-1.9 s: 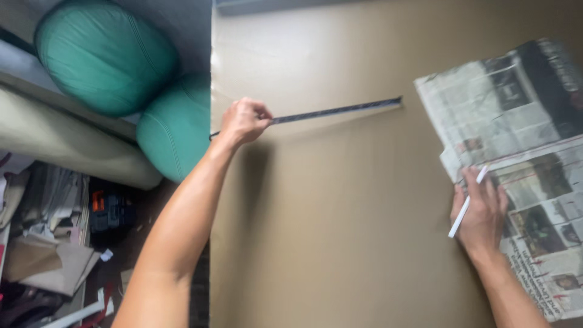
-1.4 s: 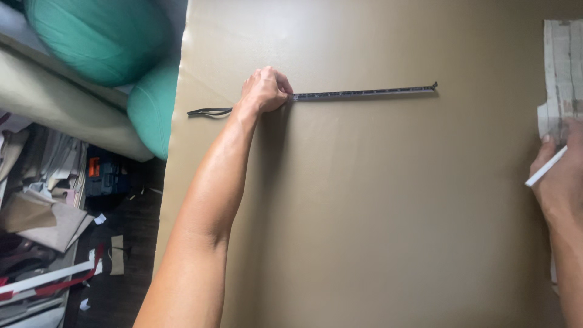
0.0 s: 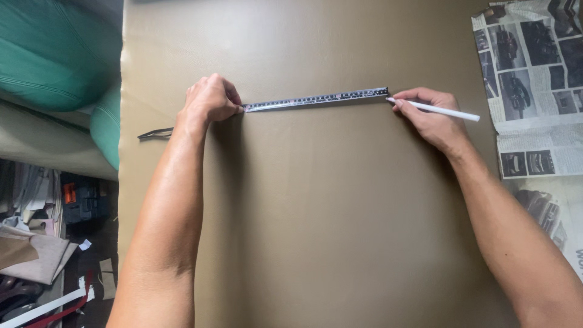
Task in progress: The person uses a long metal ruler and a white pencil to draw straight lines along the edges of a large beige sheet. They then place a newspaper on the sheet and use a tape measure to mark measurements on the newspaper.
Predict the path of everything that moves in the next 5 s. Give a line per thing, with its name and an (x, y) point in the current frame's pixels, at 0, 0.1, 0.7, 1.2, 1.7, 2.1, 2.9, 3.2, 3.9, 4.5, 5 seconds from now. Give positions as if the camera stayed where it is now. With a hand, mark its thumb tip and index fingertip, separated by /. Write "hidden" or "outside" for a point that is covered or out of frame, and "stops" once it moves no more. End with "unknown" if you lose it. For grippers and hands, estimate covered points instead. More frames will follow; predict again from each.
black tape measure with wrist strap: (266, 106) (267, 105) (267, 107) (251, 107) (202, 226) (174, 268) (275, 319) outside outside (346, 312) (358, 316)
white pencil: (434, 109) (434, 107) (438, 107) (430, 124) (503, 182) outside (511, 203) (442, 187) outside outside (561, 305)
newspaper pattern with dark Crossover ad: (542, 132) (542, 132) (542, 132) (542, 132) (535, 147) (536, 218) (516, 200) (494, 184) outside outside (419, 308)
left hand: (240, 111)/(237, 105) (240, 111)/(238, 106) (240, 113)/(238, 106) (233, 115)/(230, 107) (189, 253)/(185, 249) (165, 305)/(160, 297) outside outside outside outside/(333, 322) outside/(341, 322)
right hand: (399, 103)/(394, 98) (400, 102)/(395, 98) (402, 103)/(397, 101) (402, 106)/(400, 95) (492, 170)/(512, 157) (582, 174)/(577, 170) (496, 194)/(506, 174) (425, 182)/(435, 160) outside outside/(417, 317) (531, 291)/(533, 266)

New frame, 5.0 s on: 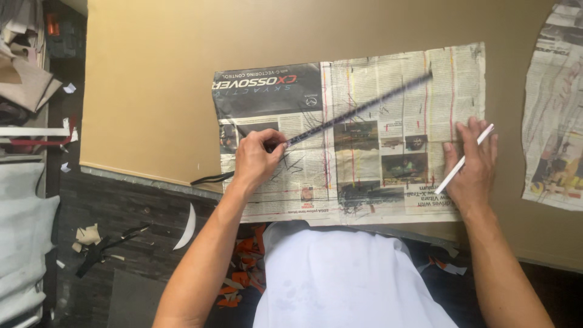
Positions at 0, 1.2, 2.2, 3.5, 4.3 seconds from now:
black tape measure with wrist strap: (299, 138) (318, 126) (324, 113) (314, 158) (333, 178)
white pencil: (465, 159) (501, 143) (499, 133) (413, 193) (480, 203)
newspaper pattern with dark Crossover ad: (351, 138) (341, 131) stops
left hand: (283, 145)/(283, 140) (295, 128)/(297, 125) (303, 114)/(305, 113) (297, 161)/(295, 159) (316, 178)/(314, 175)
right hand: (447, 147)/(459, 126) (490, 120)/(489, 112) (484, 114)/(484, 106) (402, 174)/(399, 165) (459, 186)/(478, 171)

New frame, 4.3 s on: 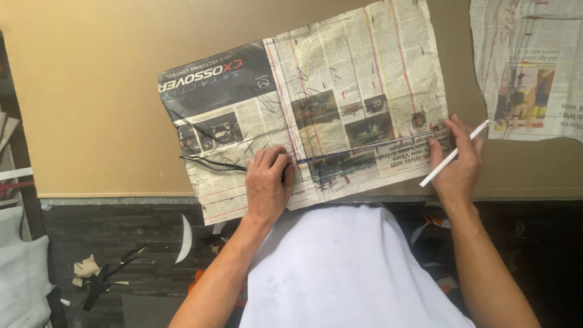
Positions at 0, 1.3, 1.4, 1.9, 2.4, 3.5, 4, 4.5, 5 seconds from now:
black tape measure with wrist strap: (308, 160) (305, 159) (305, 159) (303, 158) (301, 156) (281, 139) (281, 145) (281, 147) (276, 147)
white pencil: (455, 153) (474, 112) (475, 111) (472, 108) (481, 104) (460, 91) (364, 128) (362, 148) (375, 146)
newspaper pattern with dark Crossover ad: (312, 111) (317, 108) (317, 107) (317, 105) (329, 102) (314, 95) stops
right hand: (432, 142)/(446, 122) (446, 109)/(458, 91) (448, 108)/(459, 90) (450, 104)/(458, 90) (463, 105)/(469, 88) (435, 89)/(442, 75) (348, 122)/(345, 120) (343, 143)/(341, 123) (355, 142)/(357, 118)

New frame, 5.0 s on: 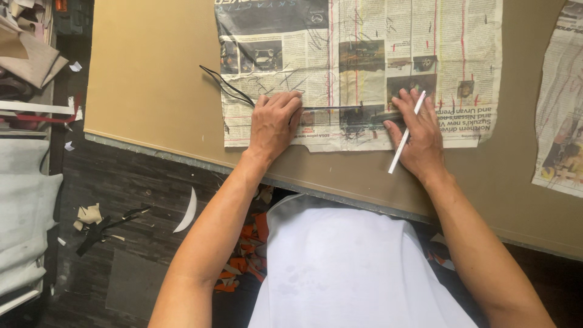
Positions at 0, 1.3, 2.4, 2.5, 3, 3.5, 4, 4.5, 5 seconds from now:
black tape measure with wrist strap: (308, 108) (309, 109) (309, 108) (309, 108) (310, 109) (309, 108) (314, 112) (319, 111) (322, 109)
white pencil: (407, 132) (406, 132) (406, 132) (406, 131) (418, 133) (466, 131) stops
left hand: (299, 109)/(299, 103) (300, 107)/(299, 108) (300, 108)/(299, 108) (300, 107)/(299, 108) (302, 108)/(301, 108) (300, 109)/(299, 109) (306, 112)/(304, 111) (312, 111)/(311, 110) (313, 109)/(311, 108)
right hand: (387, 124)/(396, 99) (386, 124)/(393, 104) (386, 123)/(392, 103) (385, 122)/(392, 104) (398, 124)/(407, 104) (447, 119)/(460, 102) stops

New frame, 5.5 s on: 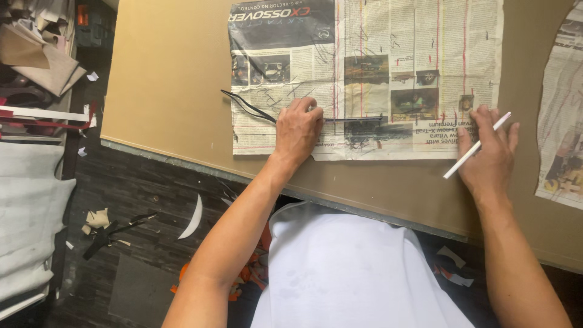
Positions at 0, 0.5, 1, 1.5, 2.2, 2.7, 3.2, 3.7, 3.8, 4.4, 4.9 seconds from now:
black tape measure with wrist strap: (328, 119) (328, 120) (327, 120) (326, 121) (323, 122) (334, 124) (334, 117) (337, 120) stops
white pencil: (477, 145) (424, 149) (406, 154) (355, 171) (412, 164) (435, 147) (461, 126) (467, 132) (473, 135) (514, 134) (512, 131)
right hand: (461, 133)/(472, 118) (409, 139)/(414, 119) (393, 144)/(394, 125) (347, 158)/(337, 144) (397, 149)/(401, 134) (412, 135)/(418, 116) (445, 118)/(445, 111) (452, 120)/(451, 112) (458, 121)/(459, 111) (485, 127)/(506, 112) (482, 128)/(504, 111)

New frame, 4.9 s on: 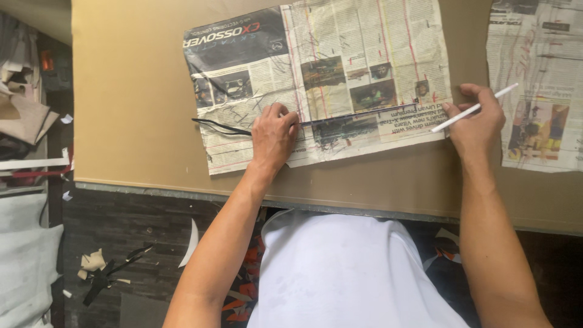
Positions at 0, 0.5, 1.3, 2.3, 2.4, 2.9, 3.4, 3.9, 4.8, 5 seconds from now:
black tape measure with wrist strap: (312, 122) (313, 121) (313, 120) (307, 129) (295, 123) (275, 77) (283, 96) (248, 101) stops
white pencil: (475, 108) (478, 107) (479, 107) (480, 117) (476, 119) (296, 127) (419, 92) stops
left hand: (296, 125)/(295, 124) (298, 124)/(297, 123) (299, 124)/(297, 123) (291, 135)/(288, 132) (283, 128)/(278, 127) (270, 86)/(266, 84) (269, 104)/(267, 97) (233, 105)/(230, 100) stops
right hand: (447, 109)/(463, 90) (449, 110)/(464, 93) (450, 109)/(465, 94) (459, 113)/(467, 97) (456, 109)/(461, 96) (289, 118)/(279, 100) (402, 80)/(408, 58) (406, 81)/(412, 62) stops

